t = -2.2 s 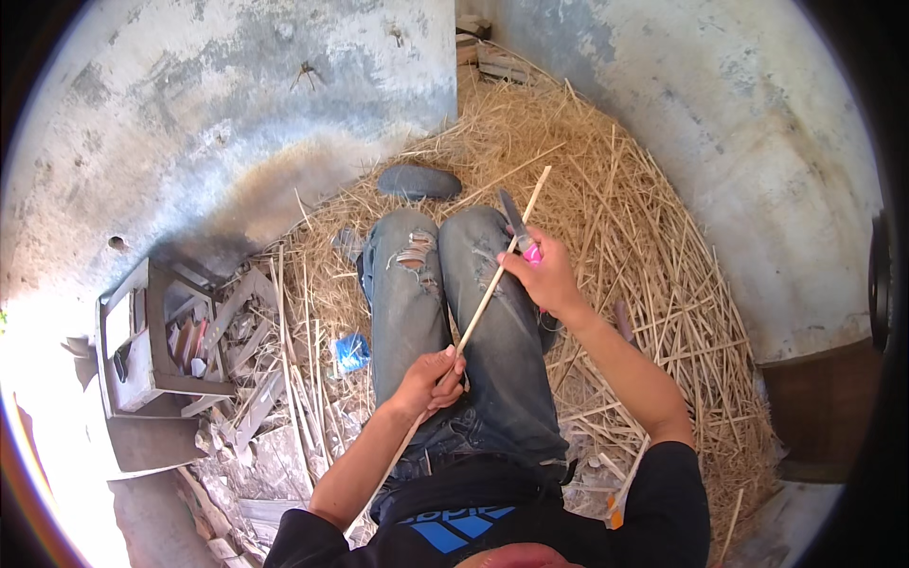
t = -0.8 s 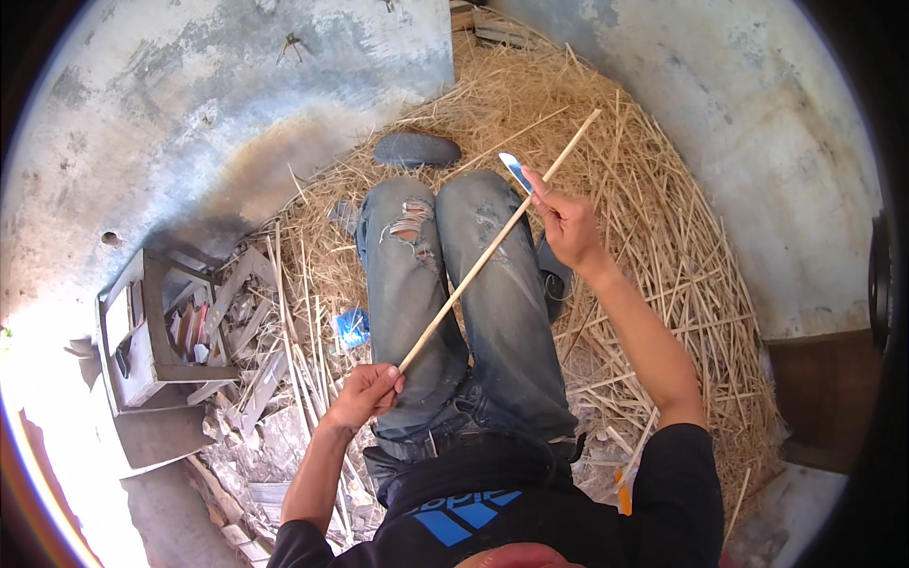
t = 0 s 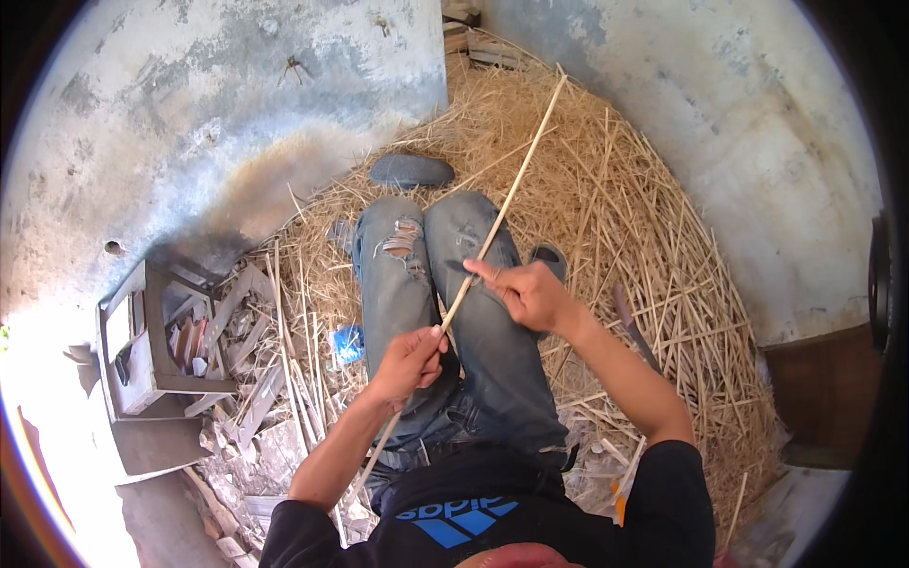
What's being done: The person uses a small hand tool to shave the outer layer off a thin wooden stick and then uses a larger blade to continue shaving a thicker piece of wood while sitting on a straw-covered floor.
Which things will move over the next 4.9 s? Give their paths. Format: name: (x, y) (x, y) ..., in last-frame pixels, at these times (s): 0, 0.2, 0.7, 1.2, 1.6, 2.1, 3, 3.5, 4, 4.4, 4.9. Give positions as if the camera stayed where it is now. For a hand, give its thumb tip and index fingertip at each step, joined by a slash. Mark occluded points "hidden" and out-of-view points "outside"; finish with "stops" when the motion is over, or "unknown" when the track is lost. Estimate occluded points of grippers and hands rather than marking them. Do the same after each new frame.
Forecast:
small knife with pink handle: (487, 275) (497, 260) (484, 257) (504, 230) (503, 224) (546, 173) (478, 281) (593, 172) (556, 171) (529, 178) (489, 284)
left hand: (438, 327)/(444, 353) (444, 325)/(450, 349) (442, 329)/(448, 351) (436, 321)/(443, 345) (429, 324)/(438, 348) (443, 332)/(448, 355) (451, 324)/(457, 348) (453, 323)/(459, 347) (454, 327)/(459, 349) (457, 330)/(460, 350) (453, 322)/(459, 344)
right hand: (497, 283)/(474, 263) (507, 278)/(488, 256) (497, 263)/(474, 248) (503, 236)/(485, 219) (513, 233)/(480, 207) (549, 194)/(536, 166) (491, 292)/(468, 270) (578, 168)/(611, 135) (556, 173)/(554, 144) (536, 185)/(529, 160) (505, 292)/(483, 269)

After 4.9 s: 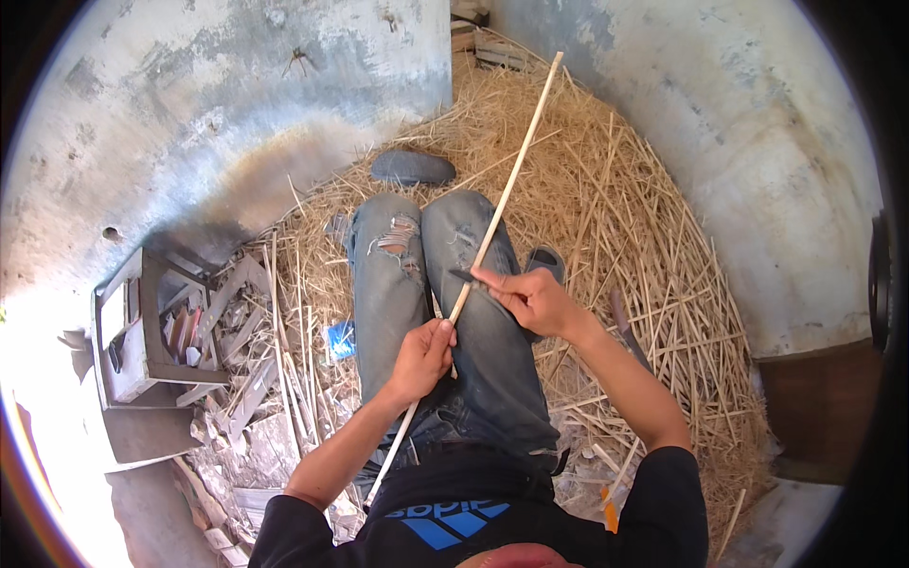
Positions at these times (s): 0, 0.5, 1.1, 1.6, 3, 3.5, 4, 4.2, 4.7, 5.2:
long thin wooden stick: (473, 273) (472, 273) (471, 276) (477, 274) (464, 291) (442, 328) (452, 315) (451, 317) (450, 310) (464, 291)
small knife with pink handle: (486, 285) (562, 224) (592, 208) (554, 224) (494, 273) (546, 221) (625, 175) (580, 190) (505, 263) (495, 262)
left hand: (448, 322)/(453, 345) (442, 320)/(446, 343) (440, 316)/(448, 342) (455, 335)/(461, 341) (443, 337)/(447, 327) (389, 418)/(394, 403) (358, 419)/(361, 403) (351, 409)/(356, 392) (344, 403)/(351, 386) (388, 379)/(394, 360)
right hand: (502, 294)/(480, 270) (545, 239)/(559, 220) (575, 209)/(584, 194) (515, 237)/(535, 216) (483, 278)/(513, 288) (542, 220)/(554, 241) (625, 175)/(621, 169) (578, 202)/(572, 188) (510, 270)/(495, 248) (504, 269)/(494, 245)

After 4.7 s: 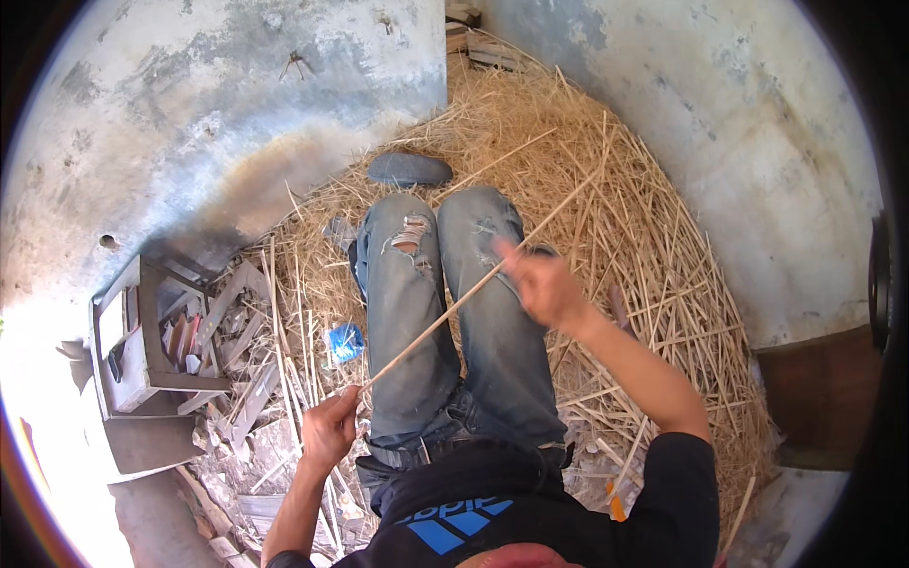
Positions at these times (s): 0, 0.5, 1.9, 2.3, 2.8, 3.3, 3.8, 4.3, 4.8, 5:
long thin wooden stick: (454, 308) (469, 288) (508, 305) (454, 285) (471, 306) (464, 294) (475, 298) (474, 287) stops
small knife with pink handle: (510, 260) (501, 259) (481, 375) (522, 341) (506, 236) (474, 319) (489, 280) (518, 247) (509, 271) (492, 300)
left hand: (352, 405)/(359, 387) (396, 378)/(401, 359) (456, 405)/(453, 376) (436, 366)/(433, 331) (465, 330)/(470, 314) (450, 320)/(464, 319) (459, 323)/(479, 314) (452, 324)/(476, 316) (452, 316)/(479, 314) (453, 315)/(483, 316)
right hand: (514, 266)/(500, 245) (509, 266)/(499, 242) (459, 383)/(477, 384) (497, 346)/(497, 327) (516, 239)/(510, 212) (488, 324)/(466, 309) (508, 284)/(481, 264) (524, 258)/(508, 234) (519, 284)/(490, 270) (511, 304)/(486, 292)

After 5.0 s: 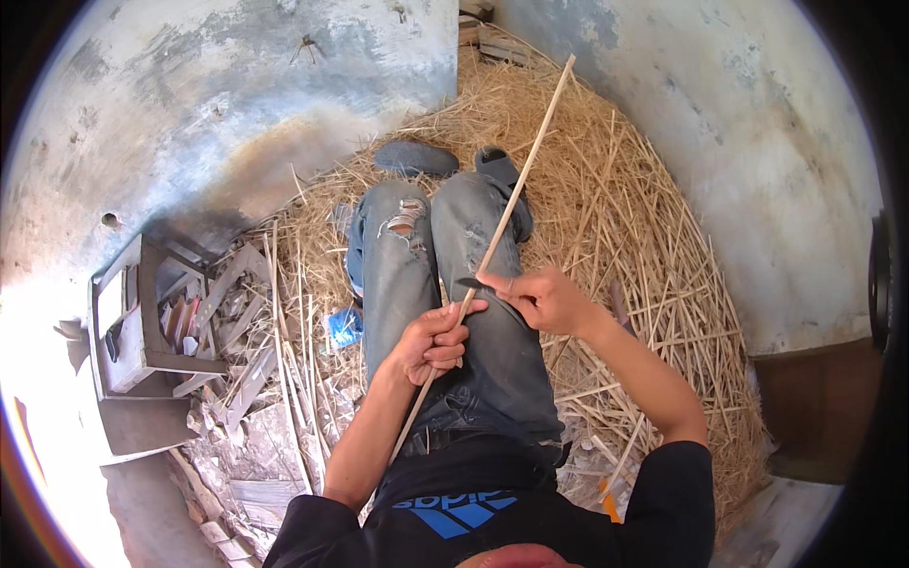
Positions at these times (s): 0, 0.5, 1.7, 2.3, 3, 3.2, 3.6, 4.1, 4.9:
long thin wooden stick: (480, 275) (478, 279) (461, 295) (423, 335) (443, 308) (447, 302) (449, 293) (458, 290) (464, 280)
small knife with pink handle: (491, 288) (528, 233) (489, 279) (501, 262) (532, 228) (506, 267) (530, 220) (599, 188) (598, 176)
left hand: (451, 302)/(482, 305) (453, 318)/(478, 331) (442, 336)/(438, 346) (350, 437)/(347, 444) (383, 390)/(377, 398) (398, 361)/(388, 364) (385, 370)/(374, 374) (366, 382)/(363, 379) (373, 369)/(373, 361)
right hand: (510, 293)/(485, 280) (532, 239)/(527, 253) (482, 284)/(506, 286) (498, 264)/(516, 269) (531, 233)/(544, 253) (503, 266)/(522, 276) (529, 214)/(541, 242) (577, 176)/(571, 195) (599, 172)/(596, 159)

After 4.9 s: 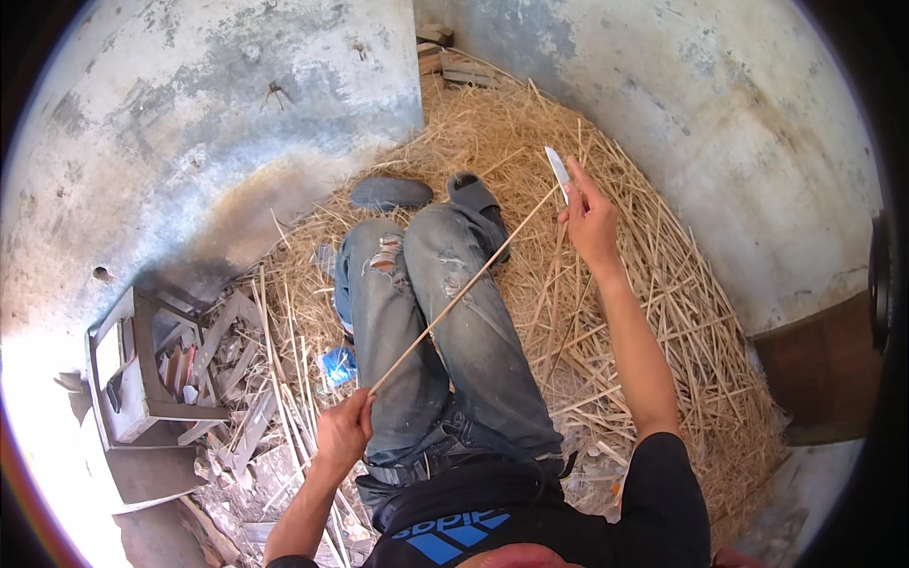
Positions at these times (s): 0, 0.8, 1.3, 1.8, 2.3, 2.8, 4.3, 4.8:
long thin wooden stick: (449, 307) (443, 313) (444, 312) (459, 292) (467, 293) (460, 288) (447, 313) (457, 298)
small knife with pink handle: (568, 190) (556, 195) (513, 233) (485, 290) (511, 256) (555, 249) (516, 239) (483, 277)
left hand: (370, 400)/(369, 392) (373, 396)/(370, 393) (391, 377)/(387, 374) (420, 347)/(412, 353) (443, 327)/(436, 334) (431, 335)/(433, 347) (423, 355)/(418, 346) (437, 335)/(433, 337)
right hand: (568, 186)/(565, 173) (548, 213)/(537, 193) (527, 245)/(514, 226) (496, 297)/(475, 282) (509, 280)/(496, 261) (533, 236)/(536, 231) (517, 238)/(524, 265) (485, 277)/(489, 291)

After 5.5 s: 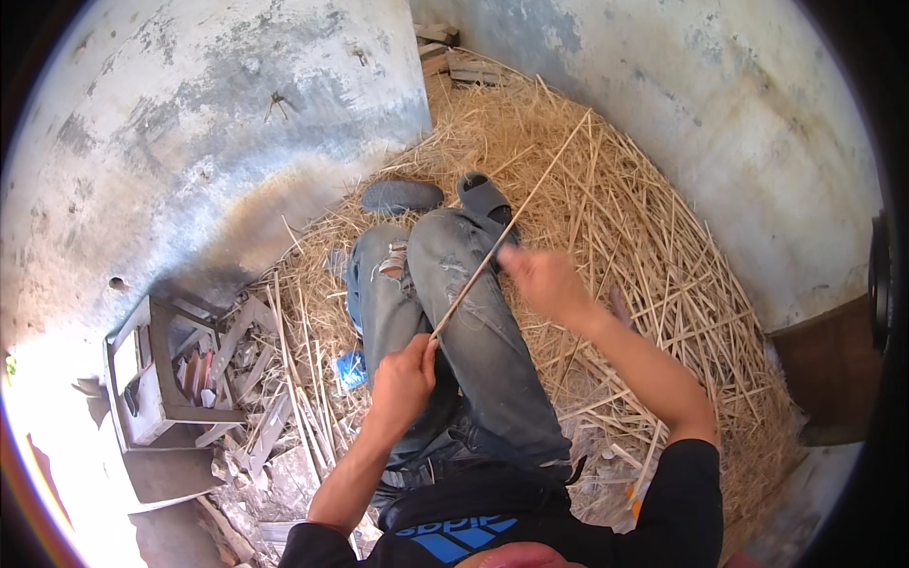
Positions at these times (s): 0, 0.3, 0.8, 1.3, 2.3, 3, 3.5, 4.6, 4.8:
long thin wooden stick: (462, 295) (460, 299) (475, 283) (458, 289) (468, 288) (485, 282) (466, 304) (449, 326) (442, 344)
small knife with pink handle: (511, 258) (472, 317) (519, 254) (516, 282) (463, 308) (561, 208) (615, 176) (486, 294) (489, 288)
left hand: (433, 345)/(430, 347) (444, 333)/(438, 342) (448, 334)/(445, 324) (439, 331)/(434, 313) (451, 325)/(447, 318) (430, 368)/(439, 371) (368, 406)/(379, 411) (448, 344)/(450, 318) (436, 370)/(440, 343)
right hand: (507, 254)/(521, 274) (473, 316)/(495, 327) (489, 261)/(501, 270) (490, 313)/(504, 323) (479, 300)/(475, 299) (528, 208)/(528, 218) (596, 156)/(585, 173) (480, 297)/(502, 306) (483, 293)/(505, 302)

